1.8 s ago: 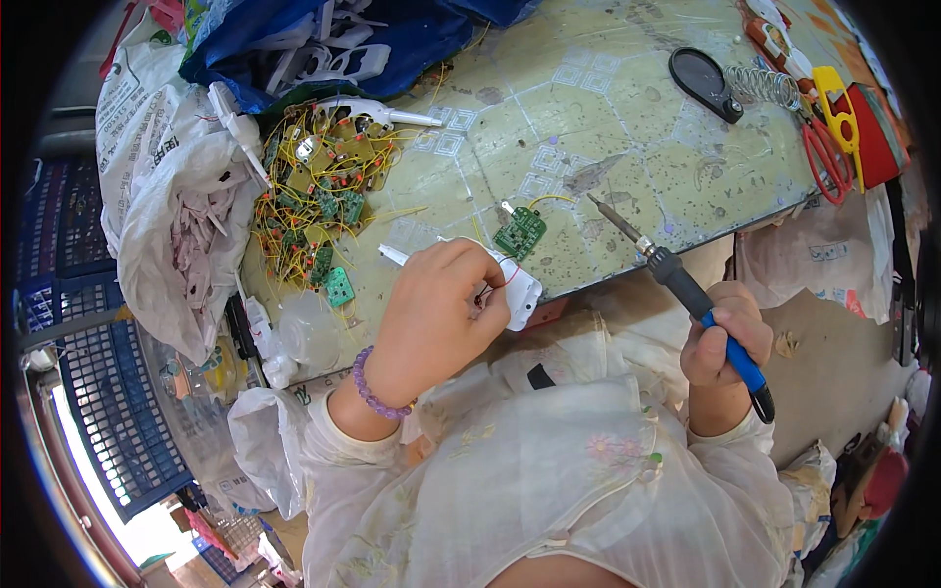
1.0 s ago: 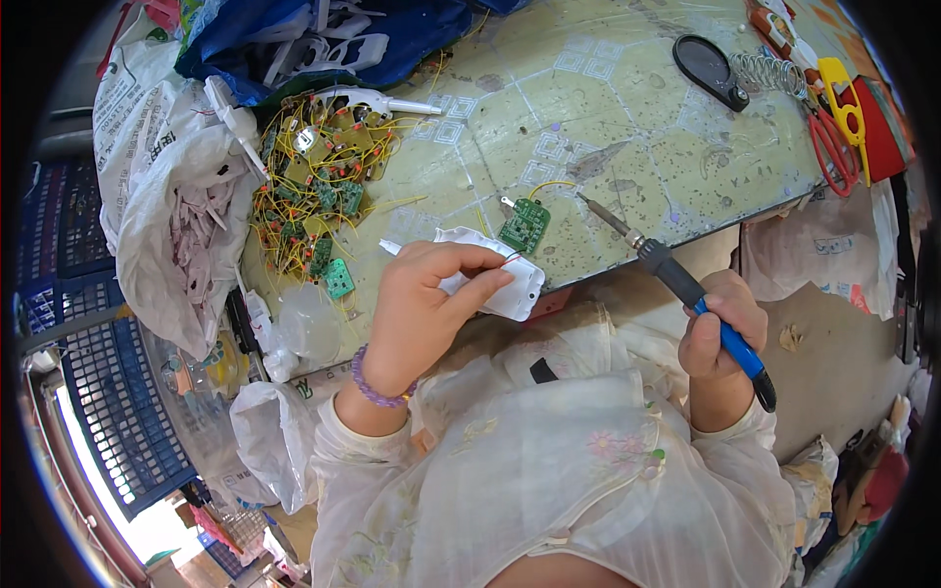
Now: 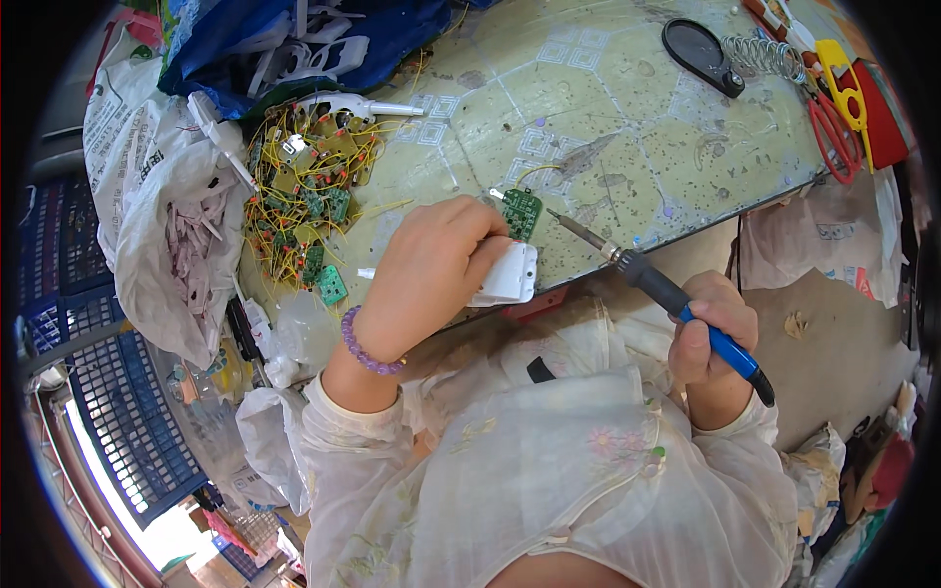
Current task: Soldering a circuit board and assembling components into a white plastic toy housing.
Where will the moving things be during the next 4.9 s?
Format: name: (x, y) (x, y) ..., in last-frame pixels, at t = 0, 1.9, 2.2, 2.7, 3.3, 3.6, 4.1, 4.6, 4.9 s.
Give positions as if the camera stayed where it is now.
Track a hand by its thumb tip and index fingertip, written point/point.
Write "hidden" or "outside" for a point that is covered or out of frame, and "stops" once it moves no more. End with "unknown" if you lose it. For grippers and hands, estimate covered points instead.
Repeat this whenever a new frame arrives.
blue and black soldering iron: (660, 288) (616, 335) (615, 334) (614, 335) (662, 319) (878, 246) (802, 66) (794, 71) (794, 71)
white toy housing back half: (493, 273) (461, 284) (394, 284) stops
right hand: (687, 330)/(696, 302) (622, 365)/(641, 357) (620, 364)/(639, 356) (619, 368)/(637, 356) (678, 372)/(701, 349) (886, 309)/(893, 298) (793, 50)/(799, 57) (618, 169)/(621, 152) (422, 63)/(410, 56)

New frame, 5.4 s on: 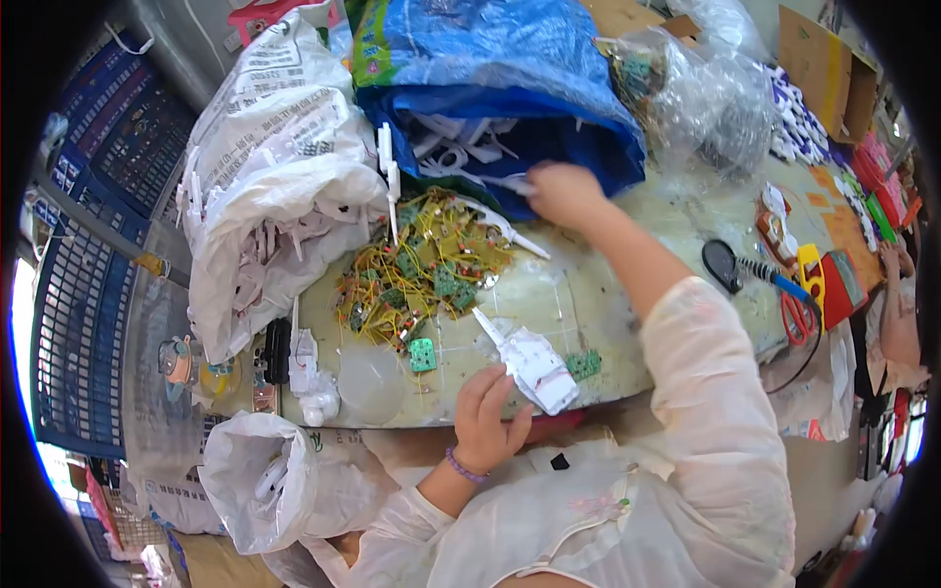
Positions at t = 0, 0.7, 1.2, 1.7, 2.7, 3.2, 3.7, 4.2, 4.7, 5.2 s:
blue and black soldering iron: (770, 275) (770, 275) (770, 275) (770, 275) (770, 275) (770, 275) (783, 364) (687, 380) (670, 383) (662, 381)
green circuit board with yellow wires: (584, 365) (588, 361) (508, 356) (516, 357) (548, 384) (553, 389) (557, 393) (561, 398) hidden hidden
white toy housing front with speaker: (518, 185) (628, 324) (604, 328) (604, 328) (603, 336) stops
left hand: (522, 403)/(507, 376) (581, 377)/(586, 340) (508, 377)/(500, 329) (526, 377)/(515, 333) (542, 362)/(543, 356) (590, 361)/(588, 353) (595, 346)/(589, 344) (586, 344)/(579, 343) stops
right hand: (535, 199)/(537, 192) (655, 326)/(657, 323) (578, 379)/(570, 335) (545, 370)/(533, 344) (603, 388)/(608, 366) (766, 285)/(794, 280) (809, 379)/(828, 371) (711, 409)/(716, 390) (677, 416)/(693, 396) (666, 416)/(687, 394)

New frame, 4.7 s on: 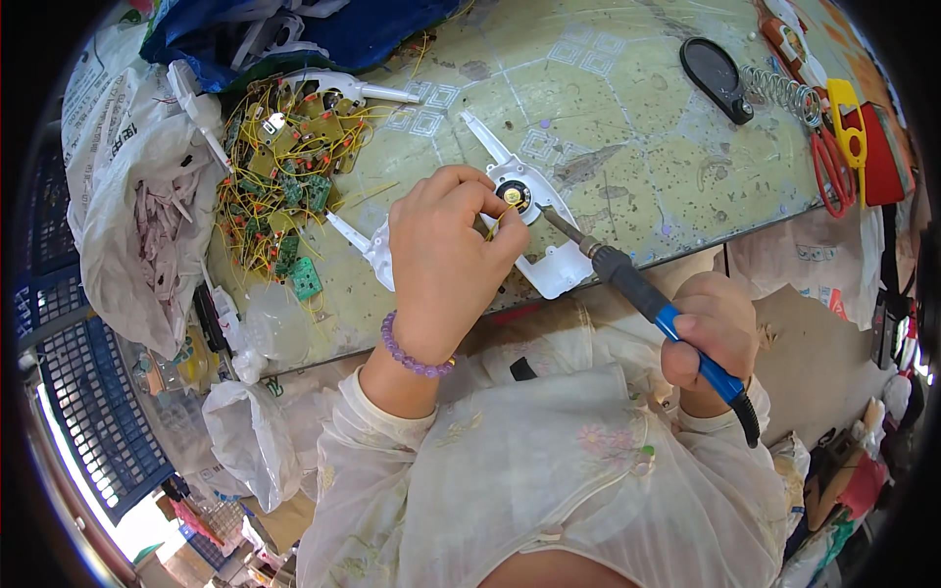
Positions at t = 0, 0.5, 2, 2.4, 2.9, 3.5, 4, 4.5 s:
blue and black soldering iron: (638, 290) (623, 287) (655, 282) (672, 268) (656, 277) (636, 269) (638, 268) (626, 265)
right hand: (649, 348)/(677, 319) (631, 344)/(666, 317) (682, 380)/(703, 325) (713, 351)/(726, 307) (695, 357)/(706, 307) (660, 333)/(686, 303) (658, 328)/(682, 299) (648, 329)/(669, 298)

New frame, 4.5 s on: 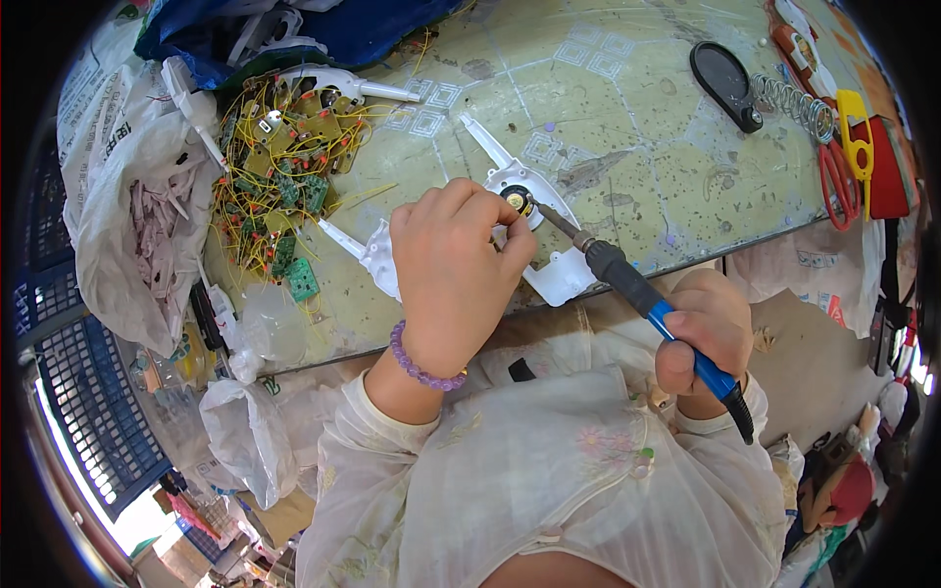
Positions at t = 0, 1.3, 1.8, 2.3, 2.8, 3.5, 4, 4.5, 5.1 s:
blue and black soldering iron: (631, 285) (890, 250) (820, 124) stops
white toy housing back half: (382, 260) (382, 260) (434, 276) (400, 247) (410, 264) (429, 271) (220, 433) hidden hidden
white toy housing front with speaker: (529, 212) (529, 212) (529, 212) (525, 203) (400, 249) (426, 250) (218, 425) hidden hidden
left hand: (513, 225)/(506, 230) (515, 219)/(501, 222) (408, 244)/(407, 233) (504, 296)/(474, 243) (420, 277)/(383, 251) (436, 268)/(388, 234) (234, 443)/(211, 428) (191, 273)/(187, 266) (196, 295)/(204, 288)
right hand: (648, 343)/(671, 314) (913, 292)/(905, 276) (754, 168)/(764, 179) (570, 204)/(583, 186) (427, 303)/(394, 287) (459, 290)/(453, 231) (451, 331)/(420, 293) (496, 291)/(478, 273) (482, 303)/(470, 295)

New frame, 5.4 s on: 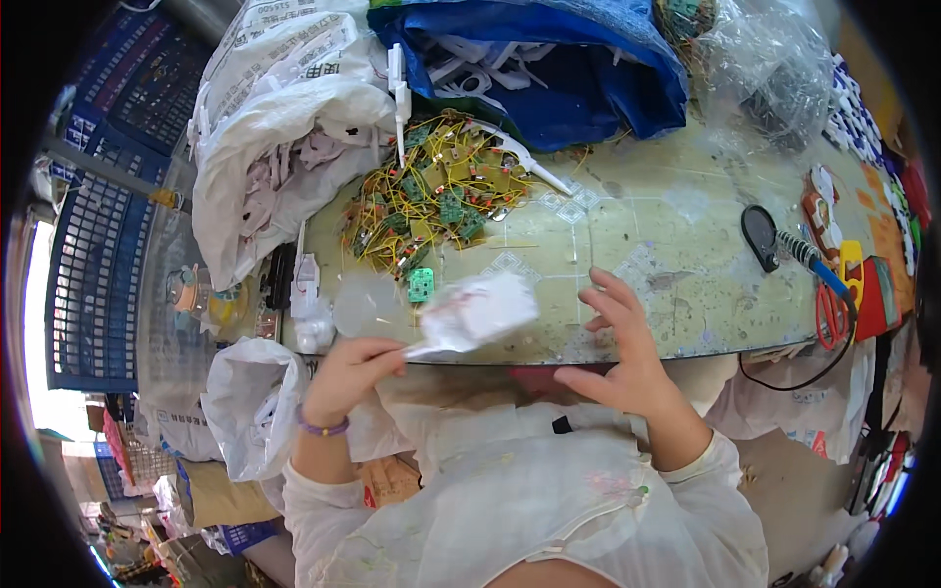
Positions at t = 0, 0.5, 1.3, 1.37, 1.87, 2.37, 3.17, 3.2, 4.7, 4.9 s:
white toy housing back half: (478, 312) (524, 320) (528, 325) (528, 325) (528, 325) (528, 325) (522, 314) (523, 313) (531, 275) (527, 275)
green circuit board with yellow wires: hidden (451, 207) (534, 259) (544, 265) (529, 280) (535, 270) (610, 259) (613, 259) (613, 299) (616, 299)
left hand: (395, 352)/(402, 355) (455, 225)/(450, 196) (532, 297)/(527, 215) (544, 304)/(541, 227) (530, 315)/(530, 244) (515, 309)/(522, 238) (497, 285)/(506, 266) (503, 284)/(511, 265) (580, 331)/(587, 323) (577, 325)/(584, 317)
right hand: (567, 360)/(582, 304) (568, 349)/(573, 308) (557, 342)/(572, 289) (548, 341)/(563, 285) (557, 335)/(554, 304) (569, 289)/(559, 285) (641, 254)/(627, 241) (640, 255)/(628, 242) (615, 296)/(600, 272) (627, 289)/(621, 268)

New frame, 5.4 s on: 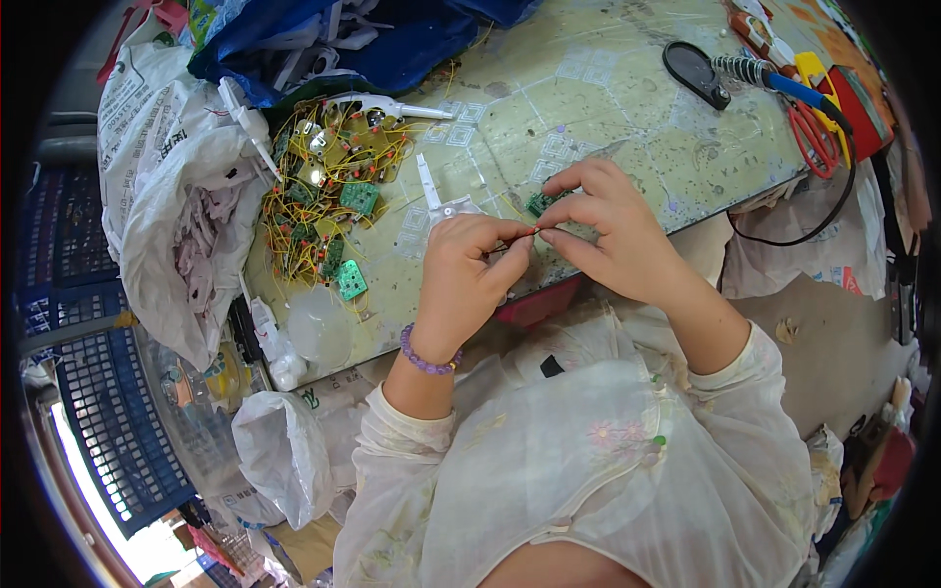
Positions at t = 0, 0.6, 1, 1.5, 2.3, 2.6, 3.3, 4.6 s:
blue and black soldering iron: (769, 78) (769, 78) (769, 78) (766, 71) (651, 276) (633, 274) (628, 277) (620, 289)
green circuit board with yellow wires: (545, 203) (546, 207) (526, 194) stops
right hand: (556, 238)/(553, 223) (566, 228)/(568, 205) (548, 201)/(534, 160) (769, 66)/(777, 76) (673, 303)/(682, 290) (648, 299)/(662, 285) (641, 304)/(656, 290) (629, 322)/(644, 316)

